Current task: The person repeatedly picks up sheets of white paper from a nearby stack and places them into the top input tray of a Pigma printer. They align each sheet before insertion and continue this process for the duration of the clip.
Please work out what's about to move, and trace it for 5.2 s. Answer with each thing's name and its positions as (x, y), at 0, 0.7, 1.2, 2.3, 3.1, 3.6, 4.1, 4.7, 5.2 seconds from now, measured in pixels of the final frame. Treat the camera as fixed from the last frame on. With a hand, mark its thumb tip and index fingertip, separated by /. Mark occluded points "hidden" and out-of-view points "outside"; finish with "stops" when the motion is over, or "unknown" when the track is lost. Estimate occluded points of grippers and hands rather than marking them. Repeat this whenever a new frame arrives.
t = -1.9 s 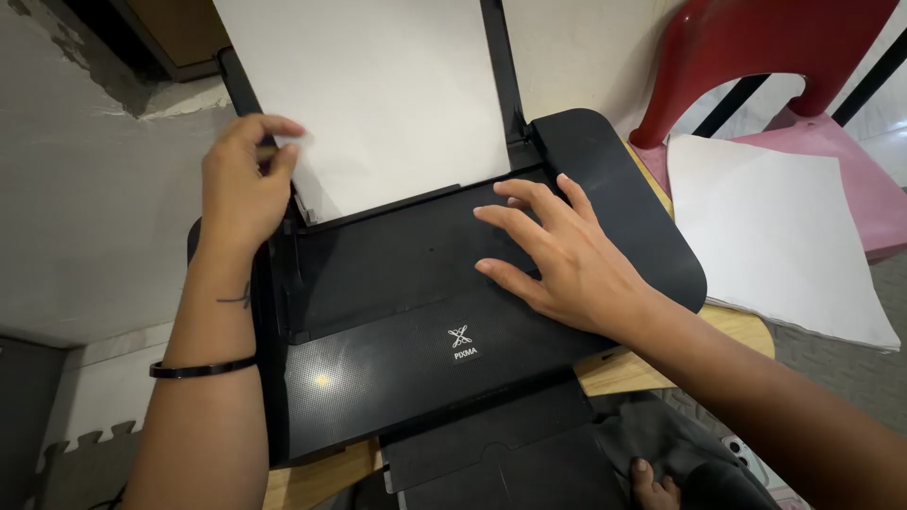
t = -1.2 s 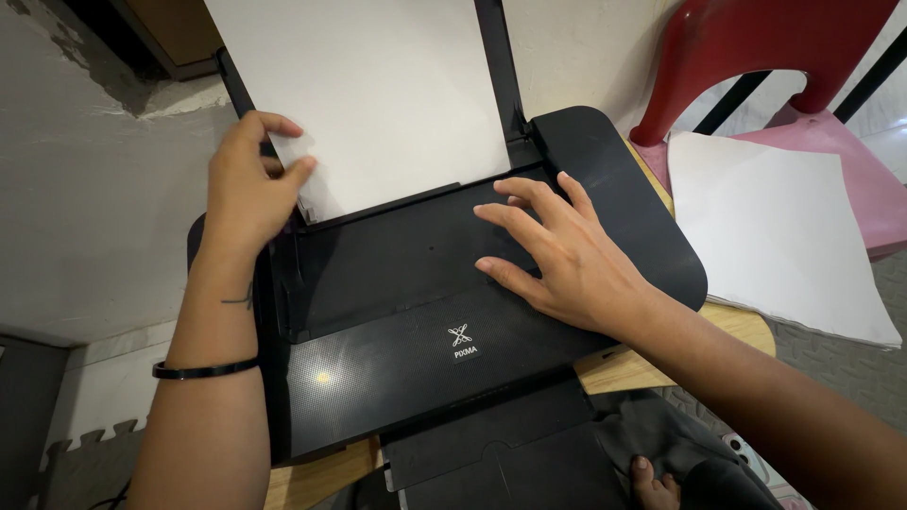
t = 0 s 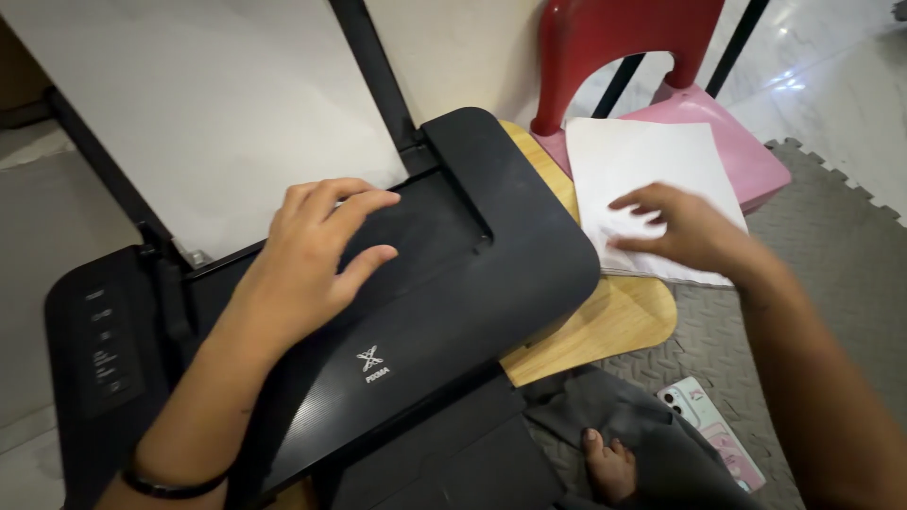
white paper sheet: (655, 191) (664, 194) (659, 190) (242, 88) (209, 88) (210, 87) (215, 101) (216, 97) (234, 106)
left hand: (391, 258)/(391, 200) (385, 247)/(385, 197) (387, 246)/(386, 207) (204, 188)/(159, 122) (156, 191)/(105, 137) (190, 208)/(98, 130) (176, 207)/(96, 152) (136, 201)/(126, 163) (146, 211)/(149, 169)
right hand: (610, 250)/(609, 206) (617, 266)/(615, 237) (632, 187)/(649, 194) (396, 309)/(388, 269) (398, 306)/(392, 261) stops

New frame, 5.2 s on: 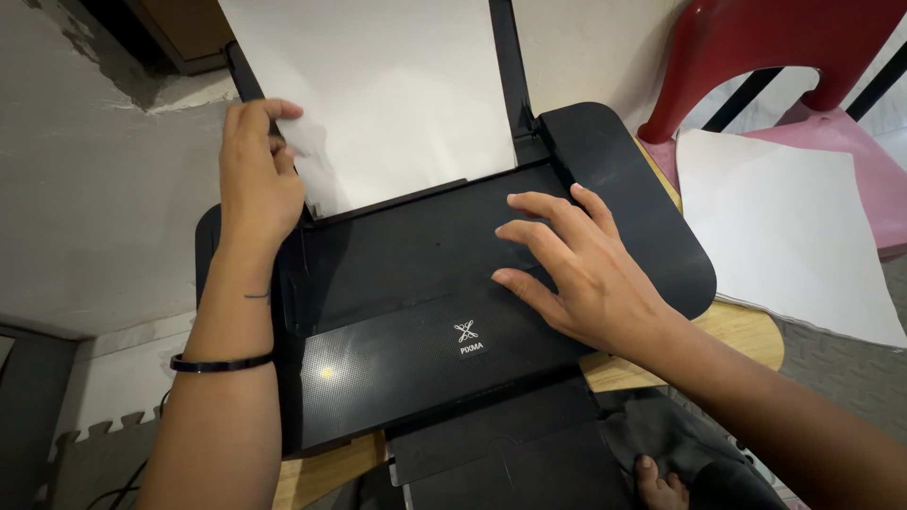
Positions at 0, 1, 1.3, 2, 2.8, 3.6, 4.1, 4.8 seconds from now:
white paper sheet: (782, 227) (782, 227) (782, 227) (782, 227) (782, 234) (790, 218) (615, 163) (354, 50)
left hand: (285, 156)/(297, 120) (431, 201)/(431, 174) (356, 145)/(349, 114) (314, 174)/(304, 159) (453, 201)/(457, 179) (450, 198)/(456, 178) (472, 216)/(486, 180) (297, 153)/(257, 88)
right hand: (500, 279)/(506, 234) (503, 284)/(509, 240) (491, 242)/(503, 192) (473, 168)/(487, 124) (693, 304)/(702, 251) (777, 193)/(774, 192) (499, 272)/(485, 257) (482, 282)/(479, 239)

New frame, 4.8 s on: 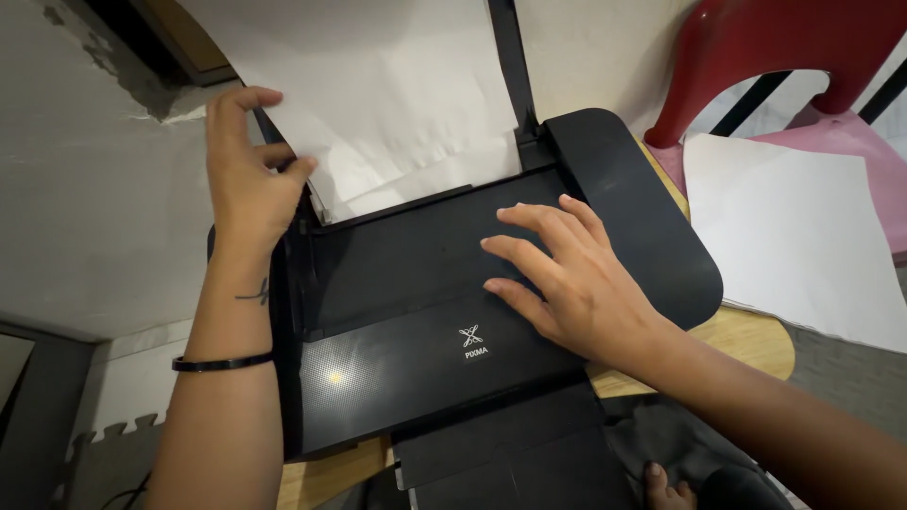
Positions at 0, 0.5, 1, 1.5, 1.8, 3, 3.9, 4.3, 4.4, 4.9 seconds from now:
white paper sheet: (371, 64) (347, 102) (353, 62) (378, 78) (378, 82) stops
white paper sheet: (791, 234) (791, 234) (791, 234) (791, 234) (791, 234) (798, 239) (791, 238) (785, 221) (737, 147) (570, 170)
left hand: (315, 161)/(278, 100) (324, 183)/(278, 118) (301, 173)/(250, 63) (304, 168)/(298, 122) (291, 161)/(289, 126) (462, 220)/(464, 196) (451, 216)/(451, 194) (454, 210)/(456, 182) (461, 204)/(465, 177) (455, 227)/(467, 186)
right hand: (494, 288)/(492, 245) (466, 230)/(461, 165) (420, 7)/outside (466, 9)/(489, 9) (489, 49)/(506, 17) (704, 320)/(698, 269) (728, 292)/(714, 247) (759, 201)/(759, 190) (715, 197)/(710, 184) (503, 309)/(477, 297)

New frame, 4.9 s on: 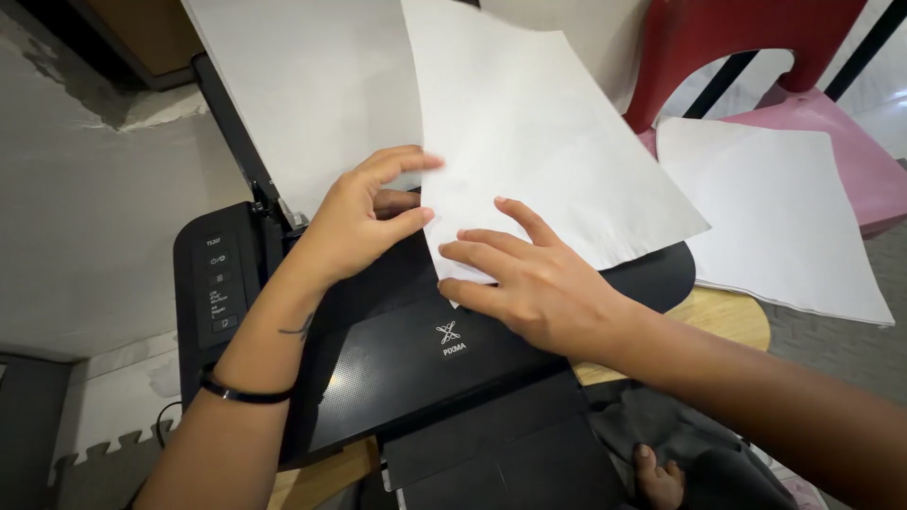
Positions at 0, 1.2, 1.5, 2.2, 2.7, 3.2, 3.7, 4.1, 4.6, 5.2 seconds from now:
white paper sheet: (531, 149) (341, 70) (342, 74) (349, 83) (350, 88) (357, 83) (359, 84) (356, 69) stops
left hand: (427, 215)/(436, 173) (266, 141)/(225, 73) (268, 149)/(225, 75) (283, 157)/(250, 91) (297, 174)/(270, 112) (298, 182)/(288, 127) (280, 172)/(270, 127) (315, 154)/(293, 116) (467, 214)/(474, 191) (456, 201)/(458, 181)
right hand: (477, 295)/(450, 285) (463, 301)/(455, 252) (463, 301)/(452, 250) (462, 301)/(454, 250) (464, 301)/(454, 250) (464, 300)/(456, 250) (463, 299)/(454, 248) (514, 266)/(510, 237) (684, 293)/(684, 237) (682, 297)/(666, 238)

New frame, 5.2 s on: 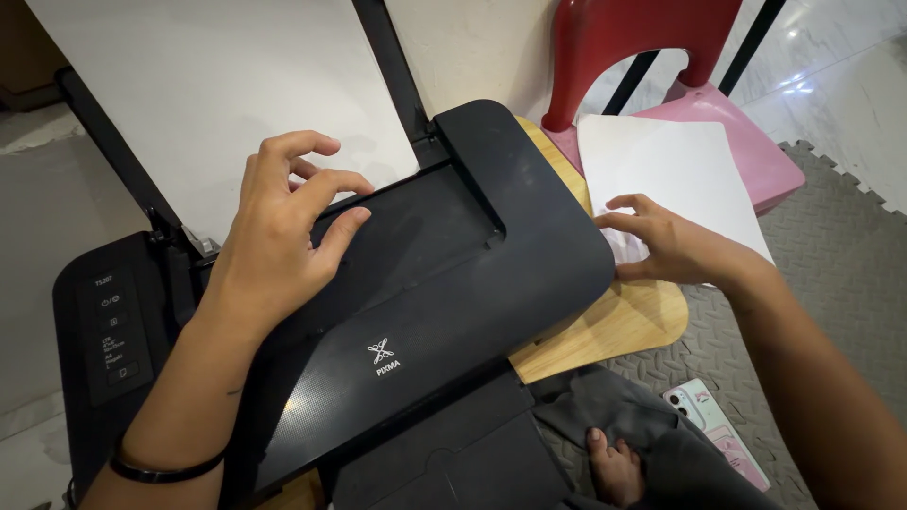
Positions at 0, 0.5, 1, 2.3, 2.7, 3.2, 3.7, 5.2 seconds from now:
white paper sheet: (666, 191) (669, 190) (670, 190) (242, 80) (225, 85) (224, 75) (222, 92) (225, 97)
left hand: (367, 218)/(364, 198) (363, 220)/(360, 200) (361, 222)/(360, 201) (188, 174)/(134, 98) (176, 189)/(134, 135) (199, 202)/(125, 130) (186, 217)/(126, 154) (283, 213)/(258, 173)
right hand: (609, 281)/(590, 226) (614, 280)/(595, 223) (628, 239)/(627, 227) (398, 315)/(383, 261) (401, 310)/(390, 265) (404, 311)/(391, 268) (405, 309)/(391, 264) (446, 281)/(439, 249)

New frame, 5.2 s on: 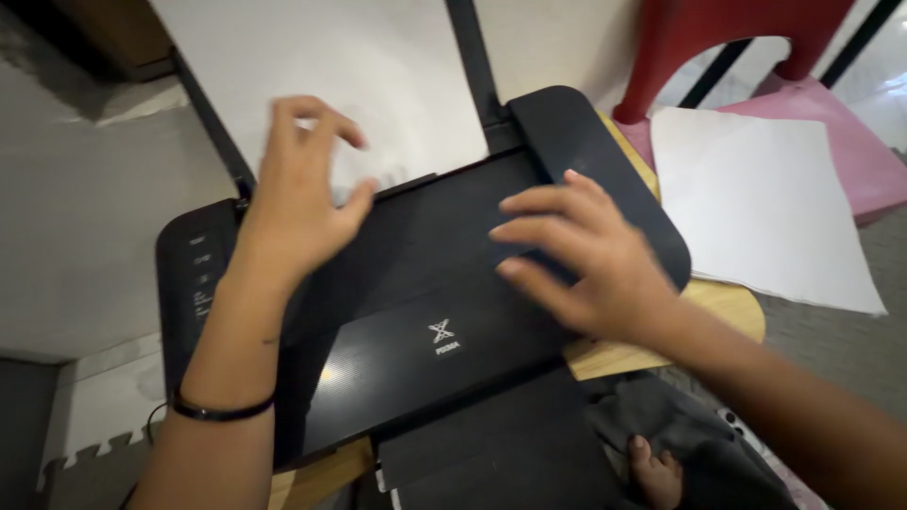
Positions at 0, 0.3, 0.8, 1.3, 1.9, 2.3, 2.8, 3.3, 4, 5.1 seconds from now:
white paper sheet: (754, 201) (754, 201) (763, 201) (755, 202) (752, 196) (758, 111) (515, 135) (327, 67) (303, 80) (311, 84)
left hand: (362, 189)/(346, 147) (395, 197)/(394, 159) (405, 205)/(410, 163) (403, 204)/(408, 162) (403, 203)/(408, 163) (407, 198)/(408, 162) (415, 201)/(418, 175) (275, 146)/(242, 66) (253, 151)/(225, 116) (282, 190)/(258, 154)
right hand: (519, 267)/(516, 235) (676, 239)/(679, 189) (671, 290)/(665, 228) (680, 286)/(670, 216) (710, 226)/(707, 228) (762, 139)/(755, 115) (451, 269)/(408, 226) (449, 305)/(417, 223) (451, 297)/(423, 220) (420, 203)/(432, 164)

